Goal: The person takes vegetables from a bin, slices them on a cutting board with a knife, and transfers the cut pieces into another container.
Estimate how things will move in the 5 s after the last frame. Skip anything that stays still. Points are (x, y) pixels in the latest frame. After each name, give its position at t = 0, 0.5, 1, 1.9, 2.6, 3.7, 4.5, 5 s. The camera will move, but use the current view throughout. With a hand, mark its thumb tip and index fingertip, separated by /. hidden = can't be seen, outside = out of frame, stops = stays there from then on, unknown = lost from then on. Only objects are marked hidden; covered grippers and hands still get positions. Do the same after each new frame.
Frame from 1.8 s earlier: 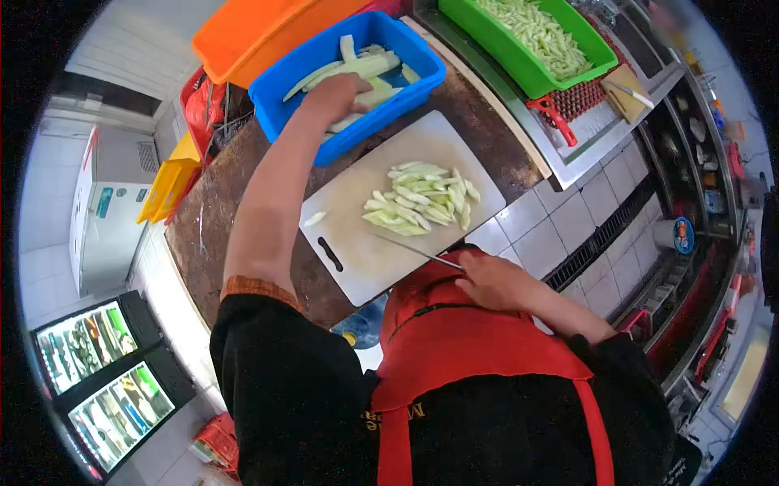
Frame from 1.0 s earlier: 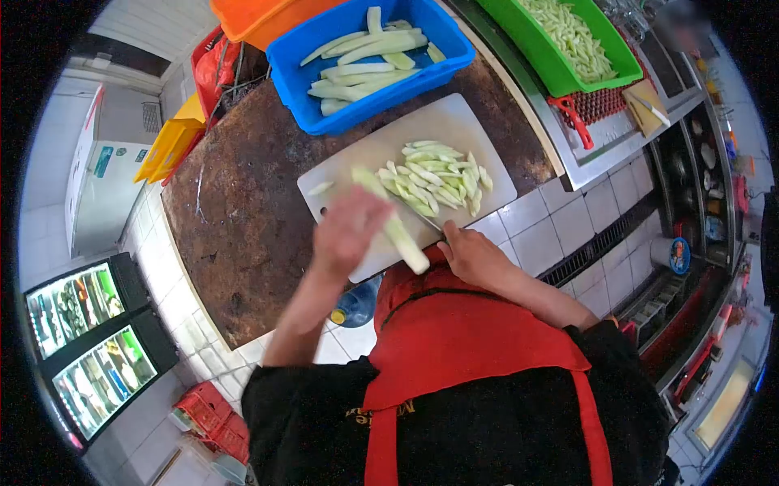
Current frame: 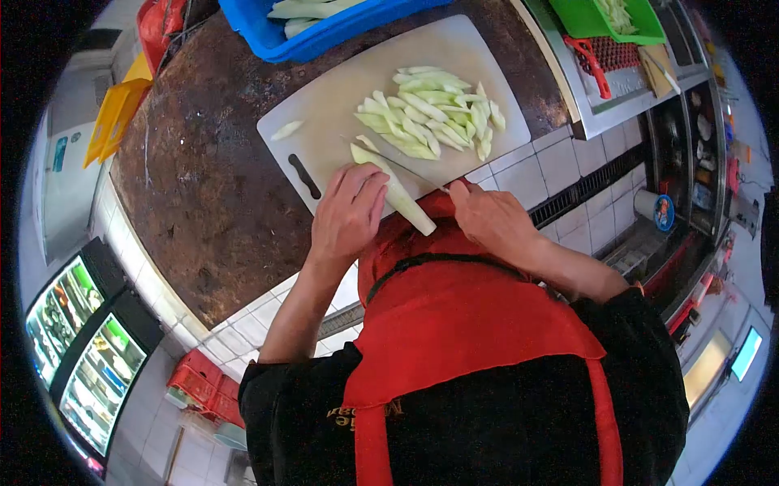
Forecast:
kitchen knife with green handle: (426, 181) (441, 188) (448, 190) (429, 188) (431, 184) (447, 197) (441, 192) (444, 173)
long peeled pale green vegetable strip: (396, 193) (401, 207) (399, 208) (371, 187) (381, 186) (388, 201) (392, 198) hidden
left hand: (384, 193)/(385, 176) (394, 203)/(386, 188) (388, 207)/(388, 200) (372, 197)/(355, 186) (393, 208)/(383, 192) (406, 217)/(401, 208) (408, 214)/(403, 205) (407, 205)/(404, 198)
right hand: (464, 205)/(466, 198) (476, 203)/(479, 199) (472, 203)/(479, 194) (456, 209)/(467, 200) (456, 197)/(464, 191) (478, 204)/(482, 199) (469, 200)/(480, 194) (472, 190)/(475, 174)

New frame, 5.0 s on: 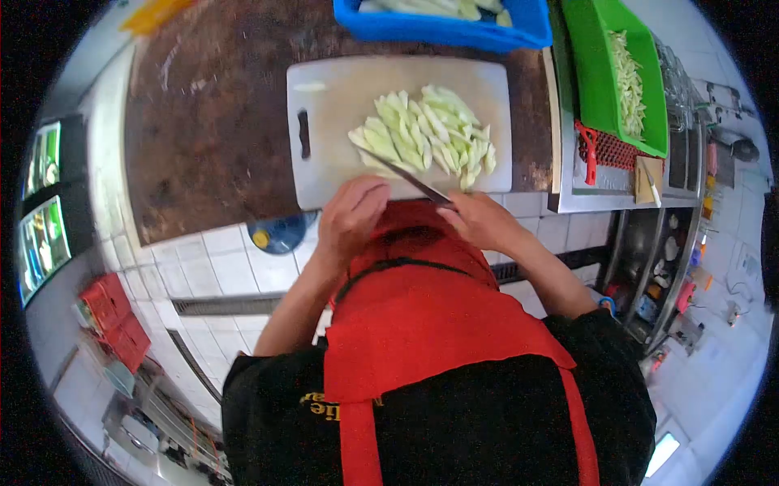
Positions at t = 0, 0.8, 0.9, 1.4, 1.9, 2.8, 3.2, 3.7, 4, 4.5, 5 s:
kitchen knife with green handle: (425, 188) (432, 183) (441, 192) (414, 182) (406, 201) (399, 193) (401, 191) (410, 192) (402, 196) (400, 203) (394, 194)
long peeled pale green vegetable strip: hidden outside outside (358, 166) (376, 184) (380, 192) (381, 193) (348, 166) (354, 169) (360, 174) (360, 179)
left hand: (383, 198)/(385, 190) outside outside (355, 150)/(336, 118) (365, 181)/(367, 156) (365, 182)/(372, 174) (364, 197)/(379, 185) (350, 169)/(342, 153) (359, 183)/(354, 163) (359, 187)/(358, 163) (357, 187)/(357, 173)
right hand: (443, 212)/(451, 201) (439, 204)/(449, 195) (449, 213)/(461, 204) (423, 211)/(436, 202) (429, 234)/(433, 230) (429, 222)/(432, 217) (432, 218)/(435, 211) (424, 222)/(438, 218) (415, 225)/(428, 226) (416, 229)/(427, 229) (415, 215)/(422, 213)

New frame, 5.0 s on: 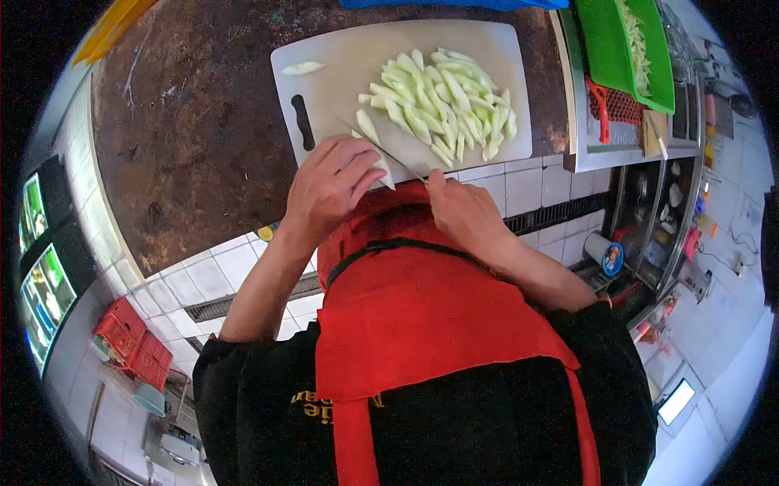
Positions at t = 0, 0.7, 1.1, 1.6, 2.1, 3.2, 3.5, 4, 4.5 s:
kitchen knife with green handle: (413, 173) (410, 176) (413, 184) (435, 200) (451, 161) (533, 130) (544, 132) (545, 117) (534, 130)
pile of pale green vegetable slices: (441, 104) (441, 104) (441, 104) (441, 104) (442, 101) (450, 107) (450, 107) (467, 104) (464, 98)
left hand: (376, 173)/(375, 159) (385, 186)/(381, 178) (388, 187)/(385, 181) (375, 198)/(383, 184) (384, 170)/(375, 158) (359, 84)/(354, 65) (338, 119)/(309, 71) (463, 144)/(445, 49) (490, 19)/outside
right hand: (439, 193)/(445, 190) (443, 196)/(447, 191) (437, 203)/(449, 200) (470, 220)/(473, 217) (467, 192)/(466, 181) (541, 166)/(530, 162) (550, 169)/(545, 162) (547, 147)/(556, 133) (535, 159)/(544, 145)

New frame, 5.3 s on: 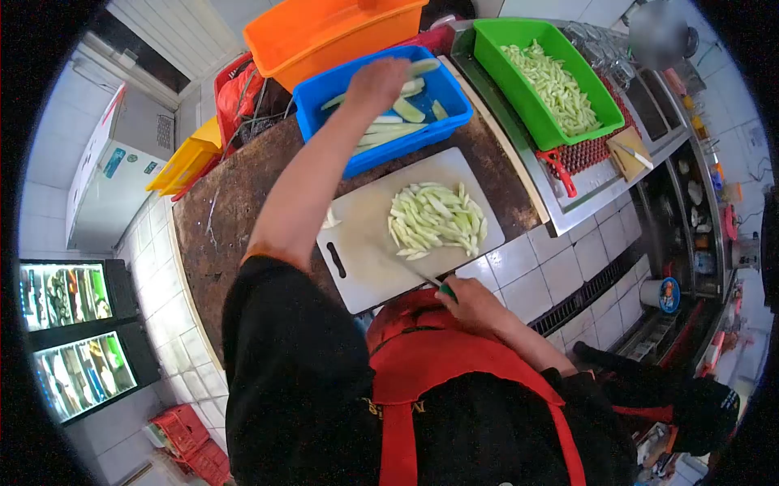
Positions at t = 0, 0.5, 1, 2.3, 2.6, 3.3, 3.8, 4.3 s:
kitchen knife with green handle: (431, 279) (437, 275) (426, 287) (435, 303) (420, 284) (439, 296) (423, 291) (421, 284)
long peeled pale green vegetable strip: (408, 70) (388, 273) (392, 276) (397, 292) (401, 299) (383, 273) stops
left hand: (400, 76)/(405, 71) (378, 293)/(391, 277) (385, 271)/(383, 253) (392, 289)/(393, 281) (398, 304)/(404, 293) (383, 281)/(378, 269) (391, 290)/(384, 272) (391, 297)/(380, 279)
right hand: (438, 296)/(449, 288) (444, 295)/(458, 289) (438, 308)/(451, 304) (460, 316)/(463, 313) (446, 298)/(451, 292) (450, 315)/(463, 311) (433, 305)/(445, 304) (436, 298)/(447, 295)

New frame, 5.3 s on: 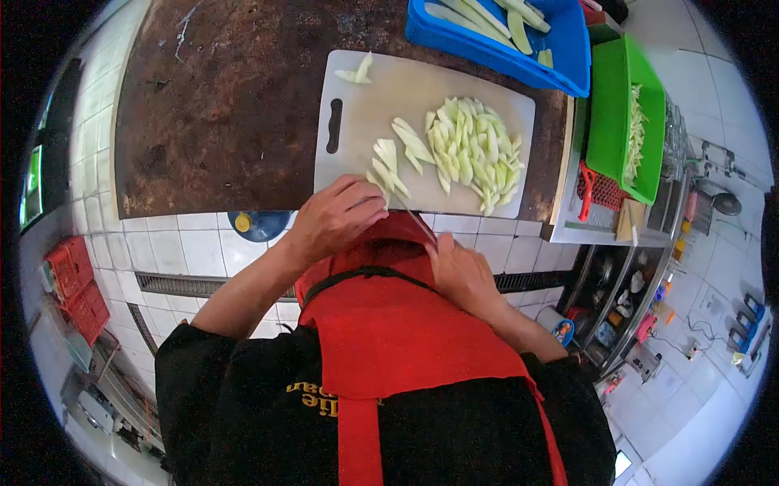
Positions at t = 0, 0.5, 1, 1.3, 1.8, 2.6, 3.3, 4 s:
kitchen knife with green handle: (420, 222) (416, 210) (421, 222) (413, 217) (513, 197) (445, 221) (437, 210) (426, 214)
curved peeled pale green vegetable strip: (516, 24) (516, 24) (516, 24) (516, 24) (516, 24) (525, 24) (613, 21) (396, 191)
left hand: (380, 212)/(382, 202) (381, 206)/(384, 196) (373, 210)/(381, 199) (374, 210)/(383, 200) (458, 197)/(467, 115) (522, 20)/(535, 29) (605, 15)/(635, 22) (385, 198)/(402, 173)
right hand: (428, 244)/(444, 244) (424, 235)/(441, 234) (429, 244)/(446, 243) (422, 240)/(439, 237) (500, 241)/(503, 240) (447, 248)/(455, 241) (434, 230)/(448, 226) (429, 243)/(441, 241)

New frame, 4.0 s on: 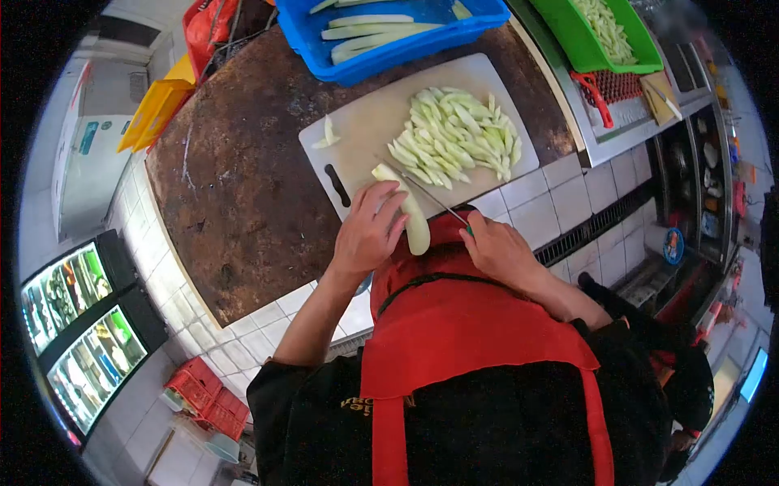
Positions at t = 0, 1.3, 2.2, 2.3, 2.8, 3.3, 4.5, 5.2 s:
kitchen knife with green handle: (449, 211) (460, 215) (461, 193) (456, 198) (439, 210) (442, 214) stops
curved peeled pale green vegetable strip: (408, 209) (419, 220) (387, 222) (363, 210) (377, 220) (393, 206) (401, 210) (406, 218)
left hand: (402, 219)/(401, 193) (413, 216)/(413, 202) (389, 234)/(384, 208) (370, 221)/(356, 201) (372, 223)/(370, 205) (398, 220)/(384, 194) (401, 219)/(392, 201) (404, 224)/(397, 215)
right hand: (464, 234)/(475, 227) (494, 231)/(494, 225) (478, 213)/(486, 199) (475, 221)/(484, 207) (457, 234)/(467, 222) (466, 235)/(472, 231) (471, 226)/(474, 222) (476, 218)/(477, 215)

